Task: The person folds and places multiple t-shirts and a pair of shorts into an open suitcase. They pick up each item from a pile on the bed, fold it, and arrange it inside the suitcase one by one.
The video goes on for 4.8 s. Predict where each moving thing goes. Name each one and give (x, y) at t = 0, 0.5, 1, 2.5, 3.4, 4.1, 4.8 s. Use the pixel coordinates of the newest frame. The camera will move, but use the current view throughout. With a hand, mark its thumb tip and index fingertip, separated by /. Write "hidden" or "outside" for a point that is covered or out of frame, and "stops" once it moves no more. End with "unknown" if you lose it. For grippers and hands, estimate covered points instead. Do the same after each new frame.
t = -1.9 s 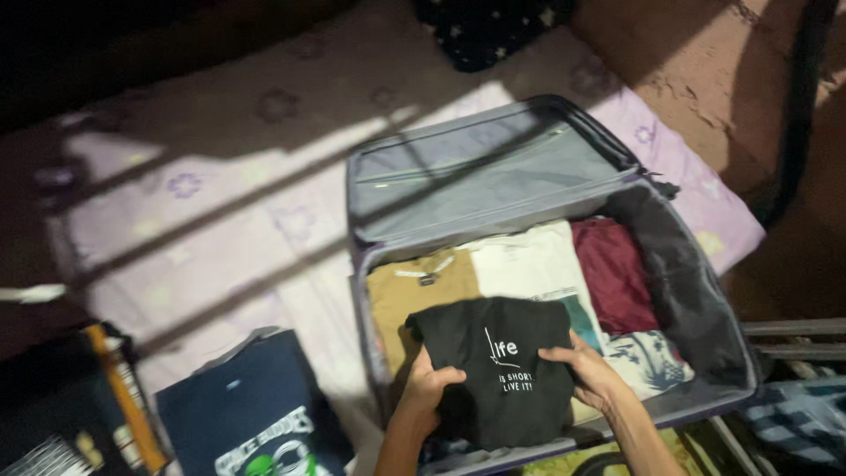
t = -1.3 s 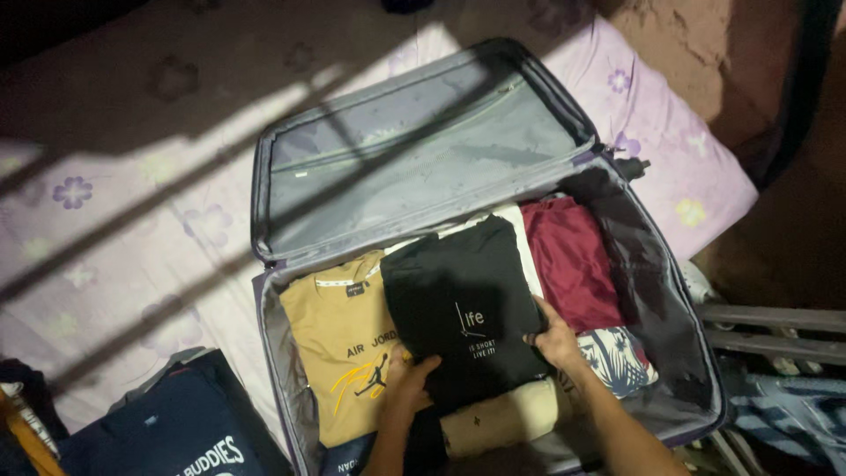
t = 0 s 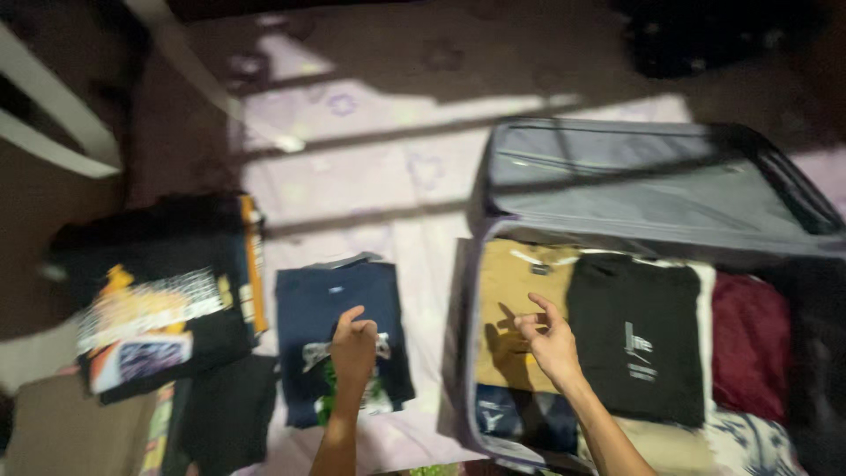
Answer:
navy Space Buddies t-shirt: (338, 341) (338, 341) (347, 349) (344, 356) (422, 331) (537, 320) (541, 300)
left hand: (368, 322)/(362, 311) (290, 370)/(278, 360) (314, 388)/(299, 390) (306, 385)/(310, 375) (388, 347)/(387, 303) (502, 328)/(489, 307) (503, 280)/(483, 257)
right hand: (521, 325)/(531, 299) (404, 341)/(415, 322) (378, 374)/(392, 369) (395, 367)/(400, 369) (470, 338)/(477, 306) (582, 358)/(588, 329) (586, 286)/(599, 272)

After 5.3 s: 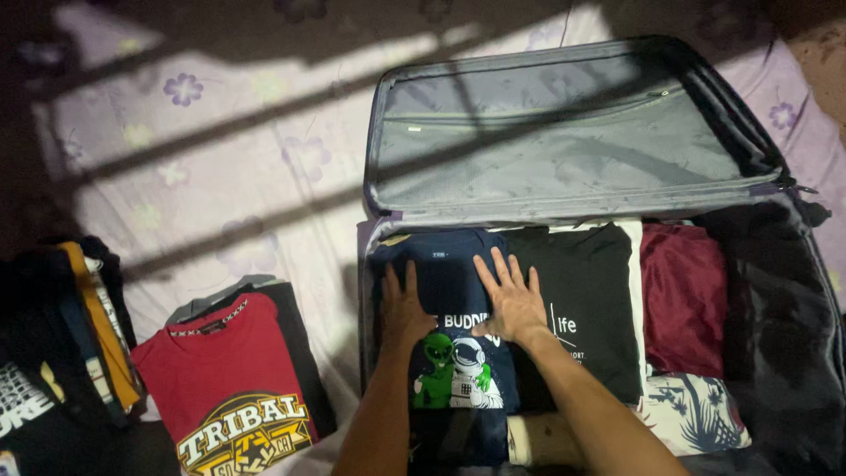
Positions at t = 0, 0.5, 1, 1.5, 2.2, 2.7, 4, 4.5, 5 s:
red Tribal t-shirt: (225, 389) (225, 389) (225, 389) (266, 384) (249, 424) (254, 466) (596, 342) (569, 335) (599, 372)
left hand: (435, 321)/(407, 261) (376, 354)/(365, 332) (225, 439)/(211, 432) (252, 462)/(247, 464) (226, 450)/(231, 428) outside/(220, 465) (531, 368)/(520, 326) (492, 343)/(489, 328) (393, 360)/(391, 338)
right hand: (475, 339)/(477, 255) (435, 333)/(448, 297) (327, 398)/(338, 374) (336, 421)/(360, 404) (325, 456)/(322, 440) (313, 426)/(312, 415) (641, 352)/(643, 325) (615, 370)/(642, 336) (588, 354)/(602, 321)

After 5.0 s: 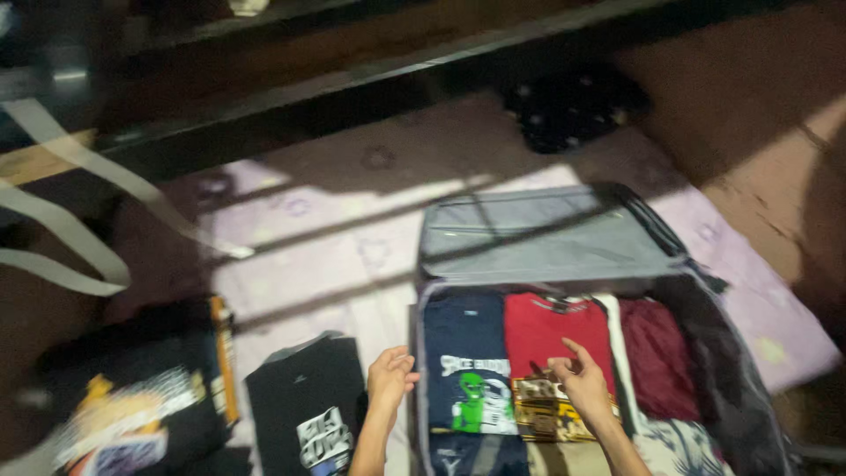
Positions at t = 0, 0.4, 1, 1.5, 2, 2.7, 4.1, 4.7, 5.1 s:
khaki shorts: outside outside outside outside outside outside (583, 426) (579, 359) (622, 337)
left hand: (408, 362)/(407, 349) (264, 413)/(264, 401) outside outside outside outside (609, 433)/(603, 413) (588, 370)/(565, 349) (603, 328)/(595, 312)
right hand: (554, 365)/(565, 344) (430, 349)/(433, 331) (212, 449)/(213, 432) outside/(162, 473) outside/(174, 474) outside (621, 432)/(575, 407) (542, 417)/(562, 400) (637, 375)/(643, 378)

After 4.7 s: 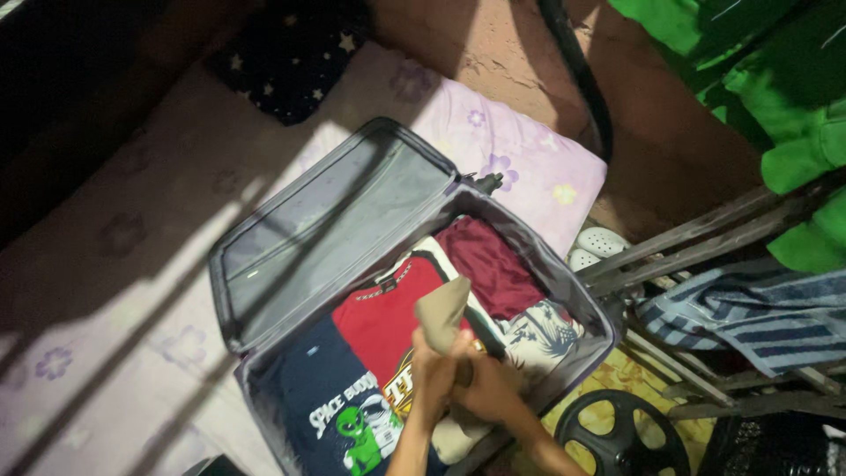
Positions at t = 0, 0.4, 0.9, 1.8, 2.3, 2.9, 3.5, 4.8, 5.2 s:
khaki shorts: (447, 331) (473, 285) (490, 247) (495, 241) (502, 239) stops
left hand: (460, 334)/(435, 322) (456, 281)/(446, 265) (479, 241)/(451, 215) (499, 257)/(492, 220) (390, 355)/(381, 342) outside outside outside outside
right hand: (452, 393)/(463, 361) (505, 300)/(515, 292) (528, 274)/(541, 280) (509, 282)/(528, 262) (481, 323)/(488, 304) (346, 434)/(346, 417) outside outside outside

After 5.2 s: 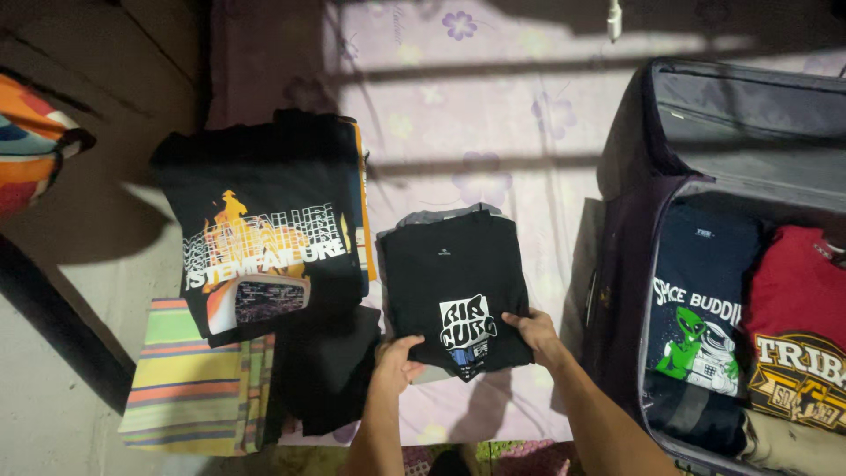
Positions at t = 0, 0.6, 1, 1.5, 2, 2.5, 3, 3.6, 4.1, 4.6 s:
black Rip Curl t-shirt: (456, 296) (469, 329) (572, 314) (734, 289) (702, 292) (715, 290) stops
left hand: (419, 338)/(408, 334) (428, 354)/(424, 340) (541, 325)/(541, 291) (673, 312)/(663, 284) (667, 317)/(648, 280) (680, 273)/(669, 230) (673, 275)/(661, 232) (479, 309)/(462, 299) (430, 354)/(422, 362) (426, 339)/(421, 333)
right hand: (505, 315)/(506, 313) (514, 332)/(514, 321) (630, 310)/(627, 288) (797, 319)/(801, 295) (735, 311)/(772, 285) (689, 294)/(735, 244) (681, 295)/(723, 245) (593, 308)/(602, 289) (517, 349)/(529, 344) (507, 321)/(515, 318)

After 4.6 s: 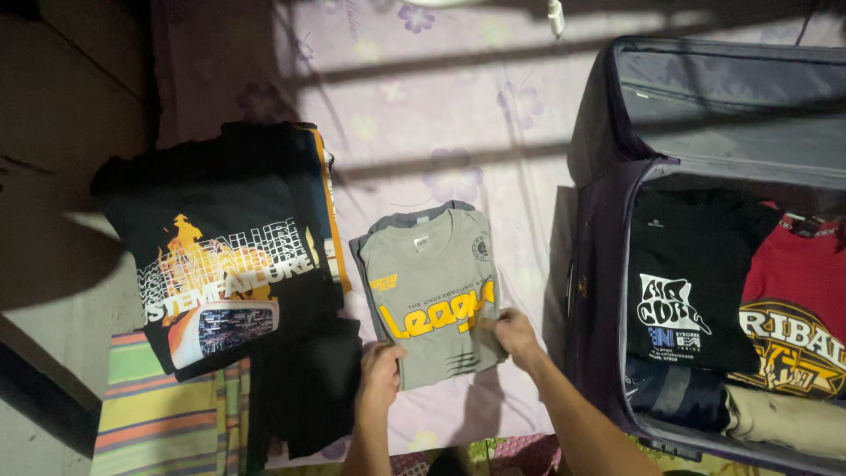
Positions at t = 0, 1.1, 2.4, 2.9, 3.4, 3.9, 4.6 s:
light gray League t-shirt: (431, 299) (548, 351) (792, 302) stops
left hand: (402, 347)/(398, 341) (504, 362)/(508, 315) (764, 273)/(775, 227) (734, 273)/(738, 222) (587, 271)/(578, 254) (407, 319)/(395, 311) (405, 338)/(390, 334)
right hand: (484, 322)/(492, 317) (621, 334)/(612, 310) (843, 295)/outside (809, 289)/outside (690, 282)/(695, 265) (528, 305)/(531, 289) (483, 327)/(488, 327)

